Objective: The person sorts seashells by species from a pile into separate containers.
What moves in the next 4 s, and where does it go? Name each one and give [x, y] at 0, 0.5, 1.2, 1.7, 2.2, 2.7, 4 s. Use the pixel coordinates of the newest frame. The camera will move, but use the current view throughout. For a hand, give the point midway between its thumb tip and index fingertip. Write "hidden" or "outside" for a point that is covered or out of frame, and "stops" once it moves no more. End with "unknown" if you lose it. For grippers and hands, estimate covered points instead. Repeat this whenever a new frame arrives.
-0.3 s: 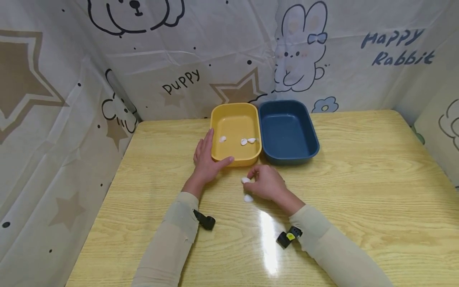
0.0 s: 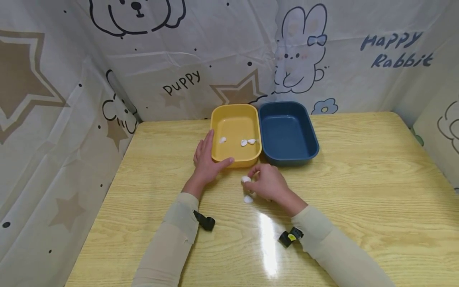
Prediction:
white clam shell: [245, 179] [245, 173] [242, 154] [240, 143] [237, 135] [236, 132] hidden
right hand: [246, 180] [245, 174] [243, 156] [240, 145] [238, 137] [236, 134] [234, 130]

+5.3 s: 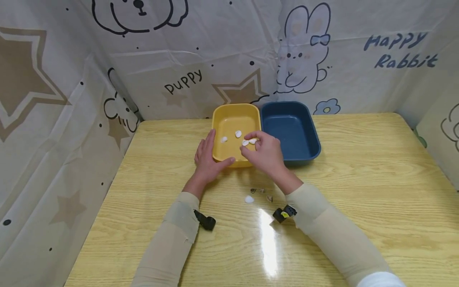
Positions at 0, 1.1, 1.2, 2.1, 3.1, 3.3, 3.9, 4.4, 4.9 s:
right hand: [242, 144] [242, 171] [242, 175] [242, 192] [247, 197] stops

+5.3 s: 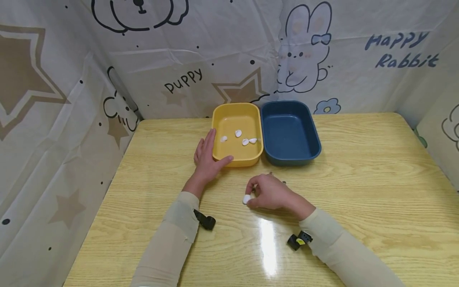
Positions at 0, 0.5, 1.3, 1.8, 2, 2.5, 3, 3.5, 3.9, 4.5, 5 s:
white clam shell: [247, 199] [245, 192] [242, 164] [238, 145] [236, 137] [232, 128] [233, 125] [233, 127] [229, 149] stops
right hand: [247, 199] [246, 192] [244, 165] [239, 146] [238, 139] [234, 129] [234, 126] [234, 129] [235, 128] [244, 124] [256, 130]

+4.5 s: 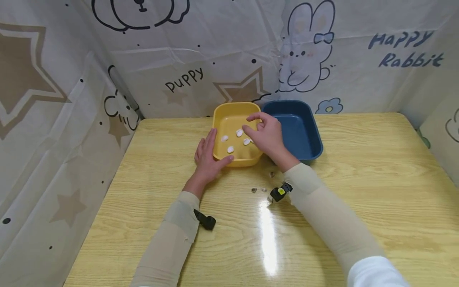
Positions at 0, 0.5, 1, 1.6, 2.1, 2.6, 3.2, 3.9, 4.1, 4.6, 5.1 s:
right hand: [245, 124] [257, 130] [264, 140] [269, 158] [269, 170] [270, 175] [272, 176] [271, 178] stops

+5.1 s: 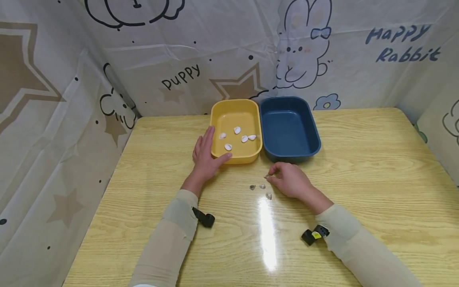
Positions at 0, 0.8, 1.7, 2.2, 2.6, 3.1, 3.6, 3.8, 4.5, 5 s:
small brown spiral shell: [267, 177] [269, 174] [270, 154] [271, 141] [272, 130] [275, 124] [276, 122] [274, 127] stops
right hand: [268, 176] [269, 174] [270, 155] [272, 142] [273, 132] [275, 126] [276, 124] [276, 124] [276, 122] [275, 129]

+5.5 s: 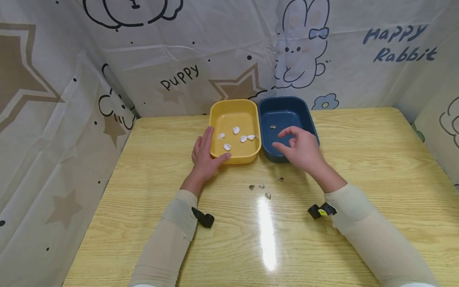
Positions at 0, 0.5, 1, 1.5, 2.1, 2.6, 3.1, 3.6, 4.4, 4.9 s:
small brown spiral shell: [281, 179] [281, 179] [281, 179] [281, 179] [281, 179] [281, 180] [280, 174] [277, 159] [273, 130] [272, 123]
right hand: [274, 141] [280, 159] [281, 169] [279, 178] [279, 179] [280, 180] [279, 174] [277, 161] [273, 132] [272, 125]

